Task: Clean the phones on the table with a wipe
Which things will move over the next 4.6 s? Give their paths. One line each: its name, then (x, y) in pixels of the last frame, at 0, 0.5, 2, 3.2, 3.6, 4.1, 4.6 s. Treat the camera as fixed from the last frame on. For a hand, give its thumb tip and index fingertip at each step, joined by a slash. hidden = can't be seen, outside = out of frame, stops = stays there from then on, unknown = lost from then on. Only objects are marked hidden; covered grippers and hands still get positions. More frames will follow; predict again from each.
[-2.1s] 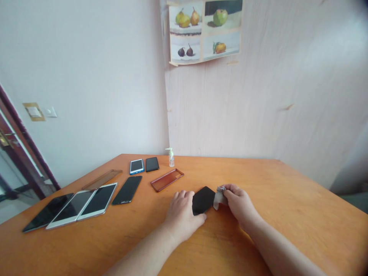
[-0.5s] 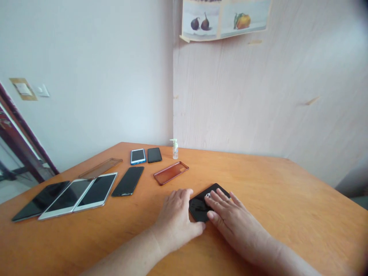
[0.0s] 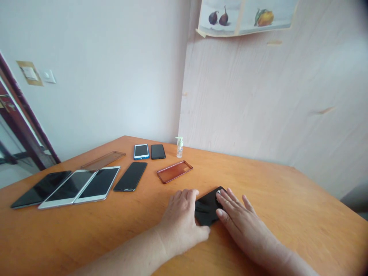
white wipe: (219, 194) (219, 190) (223, 190) (215, 198) (229, 198) (231, 202) (230, 204)
left hand: (202, 227)/(200, 197) (203, 227)/(201, 198) (205, 231)/(201, 189) (205, 230)/(202, 195) (205, 230)/(202, 196) (205, 230)/(202, 200) (205, 230)/(203, 200)
right hand: (217, 214)/(215, 197) (219, 207)/(215, 194) (220, 205)/(218, 192) (217, 220)/(213, 200) (226, 220)/(223, 200) (230, 224)/(224, 208) (230, 227)/(222, 212)

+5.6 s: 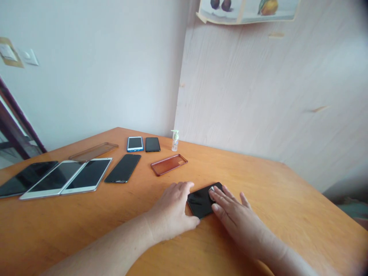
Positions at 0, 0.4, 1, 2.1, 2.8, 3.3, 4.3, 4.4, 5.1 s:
white wipe: (212, 190) (190, 197) (202, 186) (205, 187) (224, 189) (224, 194) (205, 200) (221, 192) (216, 187)
left hand: (194, 219)/(194, 188) (194, 218)/(194, 185) (193, 217)/(192, 181) (194, 218)/(193, 182) (193, 218)/(194, 185) (192, 216)/(196, 190) (188, 213)/(194, 189) stops
right hand: (214, 208)/(209, 194) (200, 217)/(191, 198) (205, 202)/(200, 188) (208, 205)/(203, 190) (220, 210)/(219, 193) (222, 219)/(219, 198) (210, 227)/(201, 203) (218, 213)/(213, 196) (212, 206)/(210, 190)

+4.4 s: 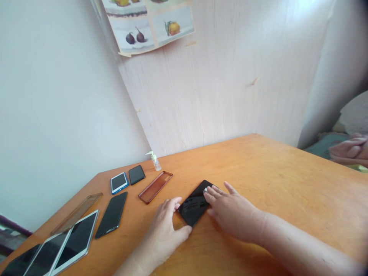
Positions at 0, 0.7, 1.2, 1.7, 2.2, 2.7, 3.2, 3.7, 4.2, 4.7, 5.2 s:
white wipe: (206, 191) (201, 188) (202, 183) (204, 179) (200, 183) (197, 187) (191, 192) (186, 201) (190, 195) (180, 211) (183, 213)
right hand: (209, 212)/(202, 198) (203, 208)/(198, 193) (204, 200)/(199, 188) (202, 192)/(199, 183) (201, 200)/(196, 189) (200, 203)/(195, 191) (197, 208)/(189, 196) (195, 216)/(185, 203) (197, 208)/(190, 197) (192, 228)/(180, 212) (196, 232)/(183, 215)

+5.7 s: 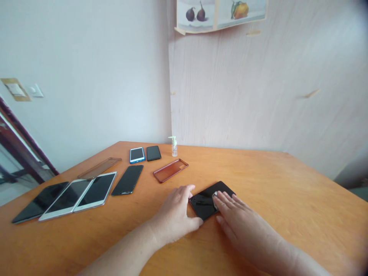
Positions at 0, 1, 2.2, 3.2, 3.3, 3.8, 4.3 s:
black smartphone: (211, 200) (210, 199) (209, 212) (200, 208) (201, 209) (201, 213) (197, 207)
white wipe: (215, 197) (234, 198) (236, 198) hidden hidden hidden (232, 212)
left hand: (197, 220)/(195, 189) (201, 220)/(196, 197) (198, 200)/(195, 189) (189, 178)/(183, 182) (189, 179)/(184, 182) (192, 181)/(185, 184) (186, 178)/(180, 180)
right hand: (224, 218)/(214, 199) (232, 192)/(229, 189) (224, 191)/(219, 184) (212, 200)/(218, 205) (212, 200)/(218, 206) (213, 201)/(222, 210) (222, 193)/(220, 195)

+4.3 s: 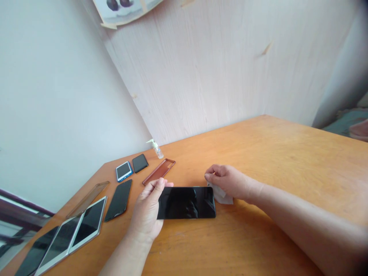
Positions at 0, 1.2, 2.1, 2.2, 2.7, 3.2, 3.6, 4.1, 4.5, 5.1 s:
black smartphone: (185, 202) (177, 199) (188, 197) (190, 197) (193, 200) (191, 199) (191, 200) (192, 194) stops
white wipe: (221, 193) (205, 196) (215, 186) (207, 183) stops
small clear spray bottle: (157, 149) (157, 149) (157, 149) (157, 149) (157, 149) (158, 151) (161, 151) (184, 166) (220, 188) (221, 190)
left hand: (165, 179)/(164, 183) (159, 178)/(160, 181) (177, 191)/(174, 185) (185, 201)/(177, 185) (184, 220)/(182, 189) (188, 222)/(182, 187) (188, 221)/(182, 187) (187, 214)/(180, 183) (185, 211)/(180, 181) (184, 210)/(180, 182)
right hand: (208, 178)/(208, 181) (203, 186)/(207, 184) (217, 169)/(215, 169) (218, 168)/(216, 166) (175, 156)/(177, 153) (156, 151)/(158, 147) (157, 149)/(160, 147) unknown

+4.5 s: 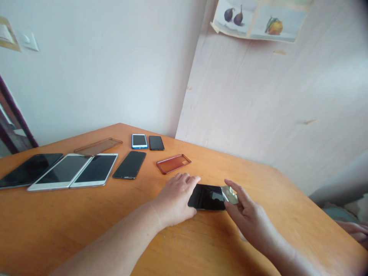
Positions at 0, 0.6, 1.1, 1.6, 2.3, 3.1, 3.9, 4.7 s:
small clear spray bottle: (236, 209) (236, 210) (235, 210) (235, 210) (270, 192) (247, 191) (242, 206) (235, 214)
right hand: (228, 204)/(227, 185) (228, 204)/(227, 190) (227, 202)/(226, 191) (227, 203)/(225, 193) (250, 189)/(273, 170) (246, 184)/(252, 175) (236, 196)/(236, 179) (227, 205)/(224, 194)

